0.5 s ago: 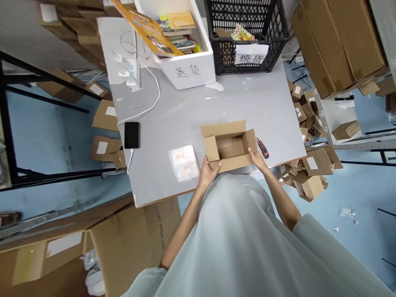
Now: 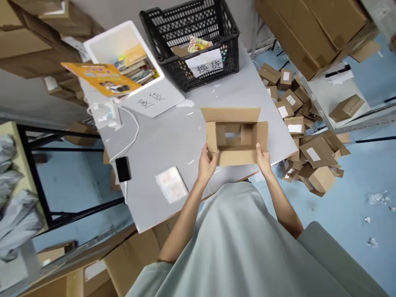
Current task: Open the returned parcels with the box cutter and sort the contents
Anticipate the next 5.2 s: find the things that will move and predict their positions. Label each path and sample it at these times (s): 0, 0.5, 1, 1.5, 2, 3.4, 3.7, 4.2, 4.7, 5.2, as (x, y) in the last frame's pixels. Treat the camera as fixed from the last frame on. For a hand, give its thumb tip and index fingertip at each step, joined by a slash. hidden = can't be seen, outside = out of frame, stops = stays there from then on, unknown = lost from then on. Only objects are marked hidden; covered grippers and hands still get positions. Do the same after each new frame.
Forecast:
small open cardboard box: (235, 137) (275, 127) stops
small square book with colorful cover: (172, 185) (172, 185) (172, 185) (172, 185) (178, 183) (219, 159) (217, 157) (206, 161) (220, 161) (219, 162)
white translucent wrapping sheet: (171, 185) (171, 185) (171, 185) (171, 185) (177, 184) (203, 169) (204, 165) (192, 175) (204, 168) (207, 169)
left hand: (217, 150)/(211, 140) (251, 129)/(246, 123) (188, 167)/(183, 163) (161, 194)/(160, 192) (171, 190)/(172, 189) (186, 180)/(186, 181) (196, 174)/(196, 170) (208, 174)/(211, 173) (202, 175)/(198, 168) (204, 176)/(209, 175)
right hand: (258, 143)/(253, 144) (285, 143)/(280, 139) (237, 148)/(243, 135) (181, 189)/(182, 184) (184, 188)/(187, 184) (222, 163)/(224, 161) (221, 164)/(221, 160) (211, 170)/(212, 160) (217, 162)/(218, 161) (216, 163)/(217, 159)

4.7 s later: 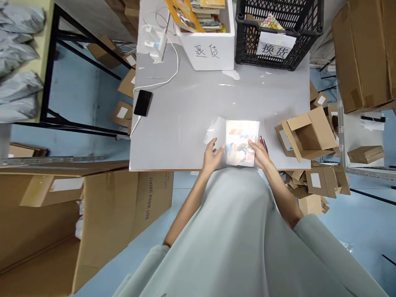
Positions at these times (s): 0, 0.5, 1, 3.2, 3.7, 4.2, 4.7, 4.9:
small square book with colorful cover: (241, 143) (238, 143) (238, 135) (197, 139) stops
white translucent wrapping sheet: (228, 140) (231, 142) (225, 134) (227, 144) (240, 135) (248, 136) (245, 145) (253, 142)
left hand: (225, 145)/(220, 138) (231, 145)/(231, 148) (238, 151)/(238, 143) (212, 142)/(215, 135) (227, 134)/(232, 137) (245, 142)/(236, 126) (242, 145)/(237, 148) (251, 143)/(245, 145)
right hand: (248, 140)/(245, 140) (245, 140)/(243, 138) (232, 145)/(233, 141) (231, 139)/(229, 140) (248, 138)/(250, 131) (249, 136)/(248, 140) (249, 144)/(255, 123) (249, 149)/(255, 132)

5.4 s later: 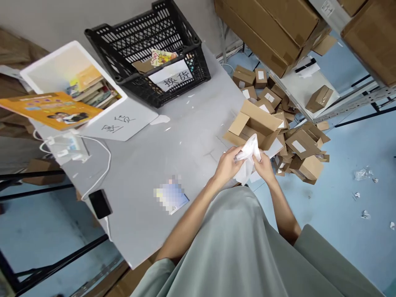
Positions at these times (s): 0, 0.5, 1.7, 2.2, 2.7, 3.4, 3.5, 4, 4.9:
small square book with colorful cover: (172, 196) (172, 196) (172, 196) (180, 192) (180, 182) (177, 186) (177, 187) (174, 192) (175, 192)
white translucent wrapping sheet: (248, 155) (256, 131) (248, 135) stops
left hand: (244, 159)/(248, 150) (254, 140)/(254, 131) (167, 206)/(167, 203) (172, 199)/(175, 199) (167, 197)/(174, 193) (164, 203)/(172, 200) (164, 205)/(171, 200) (163, 212)/(169, 206) (183, 211)/(183, 206)
right hand: (248, 153)/(249, 153) (258, 135)/(258, 132) (182, 196)/(182, 192) (188, 194)/(193, 191) (189, 188)/(200, 180) (189, 189)/(199, 181) (189, 189)/(199, 181) (186, 196)/(197, 186) (169, 217)/(174, 196)

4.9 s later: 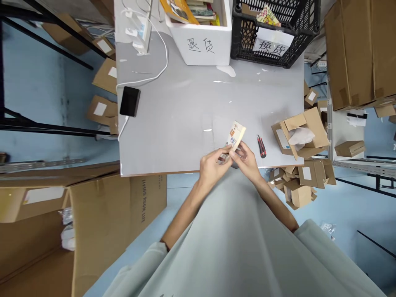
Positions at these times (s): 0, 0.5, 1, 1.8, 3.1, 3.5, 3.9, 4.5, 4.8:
small square book with colorful cover: (236, 137) (234, 149) (234, 143) (234, 131) (241, 152) (242, 153) (242, 155) (239, 150) (230, 144)
left hand: (232, 156)/(232, 153) (218, 149)/(217, 140) (226, 145)/(227, 146) (235, 150)/(237, 142) (223, 143)/(225, 145) (224, 145)/(225, 145) (222, 148)/(225, 147) (226, 150)/(229, 143) (222, 143)/(223, 138)
right hand: (230, 152)/(230, 140) (248, 146)/(241, 143) (248, 139)/(240, 136) (226, 146)/(230, 133) (249, 148)/(244, 150) (250, 150)/(245, 152) (250, 153)/(244, 153) (247, 146)/(242, 146) (241, 144)/(242, 132)

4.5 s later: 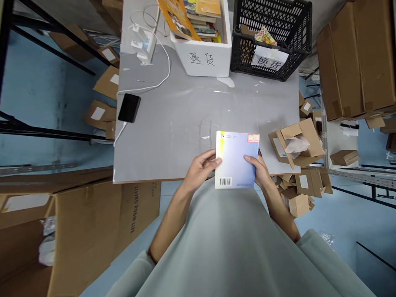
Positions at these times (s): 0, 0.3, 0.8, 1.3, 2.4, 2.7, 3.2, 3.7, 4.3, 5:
small open cardboard box: (296, 144) (296, 144) (296, 144) (296, 144) (296, 144) (296, 144) (296, 144) (296, 144) (296, 144) (305, 147)
small square book with colorful cover: (236, 159) (228, 152) (229, 149) (227, 149) (225, 147) (224, 143) (217, 95) (200, 22) stops
left hand: (223, 159)/(227, 152) (219, 153)/(221, 147) (223, 152)/(222, 145) (214, 156)/(206, 142) (212, 144)/(212, 147) (211, 138)/(211, 139) (200, 90)/(199, 86) (196, 82)/(193, 79) (225, 158)/(224, 157) (280, 128)/(275, 128)
right hand: (244, 156)/(239, 155) (238, 153)/(240, 141) (230, 156)/(228, 151) (233, 155)/(230, 149) (233, 145)/(232, 145) (229, 142)/(229, 142) (216, 85)/(221, 92) (211, 85)/(209, 86) (253, 153)/(250, 153) (298, 164)/(295, 162)

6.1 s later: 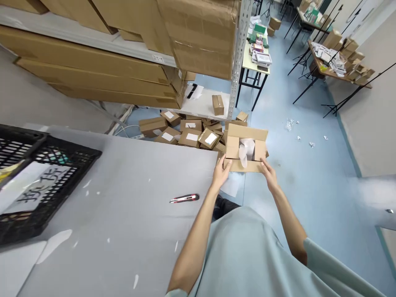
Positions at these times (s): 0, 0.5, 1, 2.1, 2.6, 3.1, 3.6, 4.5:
small open cardboard box: (246, 148) (262, 151) (266, 134) (258, 140) (262, 134) hidden hidden hidden
left hand: (231, 160)/(228, 154) (253, 163)/(247, 158) (264, 148)/(260, 147) (254, 156)/(251, 155) (245, 154)/(244, 153) outside outside outside
right hand: (261, 162)/(259, 157) (277, 158)/(278, 156) (277, 136)/(275, 139) (270, 139)/(271, 140) (252, 143)/(248, 143) (219, 285)/(211, 275) outside outside

